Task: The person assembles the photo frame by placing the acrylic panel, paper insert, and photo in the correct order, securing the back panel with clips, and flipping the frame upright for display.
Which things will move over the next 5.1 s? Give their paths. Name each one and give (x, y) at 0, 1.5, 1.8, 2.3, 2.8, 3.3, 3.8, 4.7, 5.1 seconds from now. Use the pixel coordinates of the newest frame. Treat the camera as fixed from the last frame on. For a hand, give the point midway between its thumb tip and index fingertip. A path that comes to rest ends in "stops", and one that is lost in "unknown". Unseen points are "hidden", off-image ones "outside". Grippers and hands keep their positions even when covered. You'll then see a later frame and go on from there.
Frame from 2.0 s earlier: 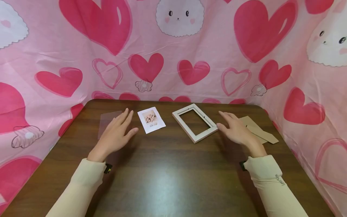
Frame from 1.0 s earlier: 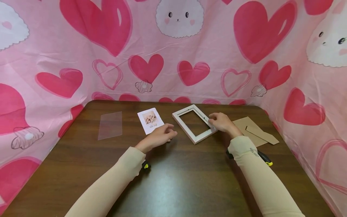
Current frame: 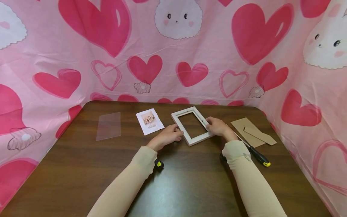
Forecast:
white picture frame: (192, 125) (187, 134) (185, 135) (183, 135) stops
left hand: (182, 132) (173, 135) (170, 136) (168, 137) (167, 137) (165, 135) (140, 114) (98, 130) (97, 132)
right hand: (206, 124) (200, 140) (197, 140) (195, 139) (194, 137) stops

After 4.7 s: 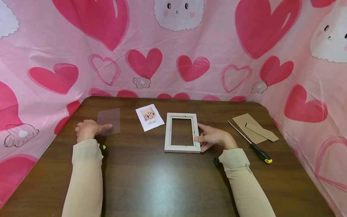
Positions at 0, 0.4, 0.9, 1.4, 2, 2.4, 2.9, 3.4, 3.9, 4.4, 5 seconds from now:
clear acrylic panel: (108, 122) (107, 122) (108, 122) (108, 123) (108, 123) (108, 122) (108, 121) (111, 120) (111, 120) (107, 111) (128, 110)
left hand: (97, 127) (96, 129) (94, 128) (94, 129) (93, 130) (92, 128) (103, 131) (110, 133) (111, 131) (101, 117) (117, 110)

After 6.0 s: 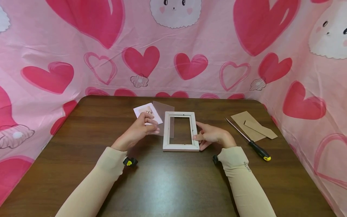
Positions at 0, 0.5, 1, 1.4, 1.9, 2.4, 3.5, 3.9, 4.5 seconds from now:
clear acrylic panel: (163, 119) (179, 125) (182, 127) (182, 128) (182, 129) (182, 130) (181, 130) (185, 130) (185, 130)
left hand: (154, 123) (169, 127) (175, 129) (175, 129) (174, 127) (175, 129) (174, 126) (159, 112) (155, 109)

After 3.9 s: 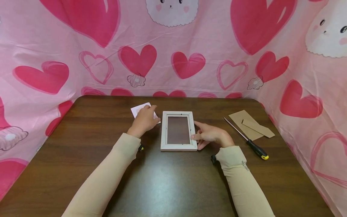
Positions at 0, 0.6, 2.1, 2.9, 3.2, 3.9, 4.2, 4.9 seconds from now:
printed paper photo: (140, 112) (144, 116) (151, 110) (157, 109) (162, 113) (171, 120) (175, 123) (177, 127)
left hand: (157, 112) (152, 109) (153, 109) (152, 101) (157, 104) (165, 113) (167, 113) (170, 115)

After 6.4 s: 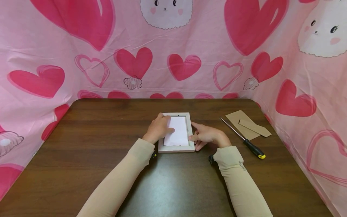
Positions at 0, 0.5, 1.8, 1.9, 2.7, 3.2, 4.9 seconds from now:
left hand: (172, 124) (172, 124) (167, 118) (164, 117) (156, 130) (158, 133) (157, 133)
right hand: (189, 131) (189, 131) (189, 131) (189, 131) (226, 117) (247, 122) unknown

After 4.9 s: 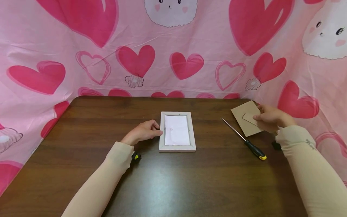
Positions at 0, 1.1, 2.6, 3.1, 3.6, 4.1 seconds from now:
brown backing board with stand: hidden (181, 123) (176, 128) stops

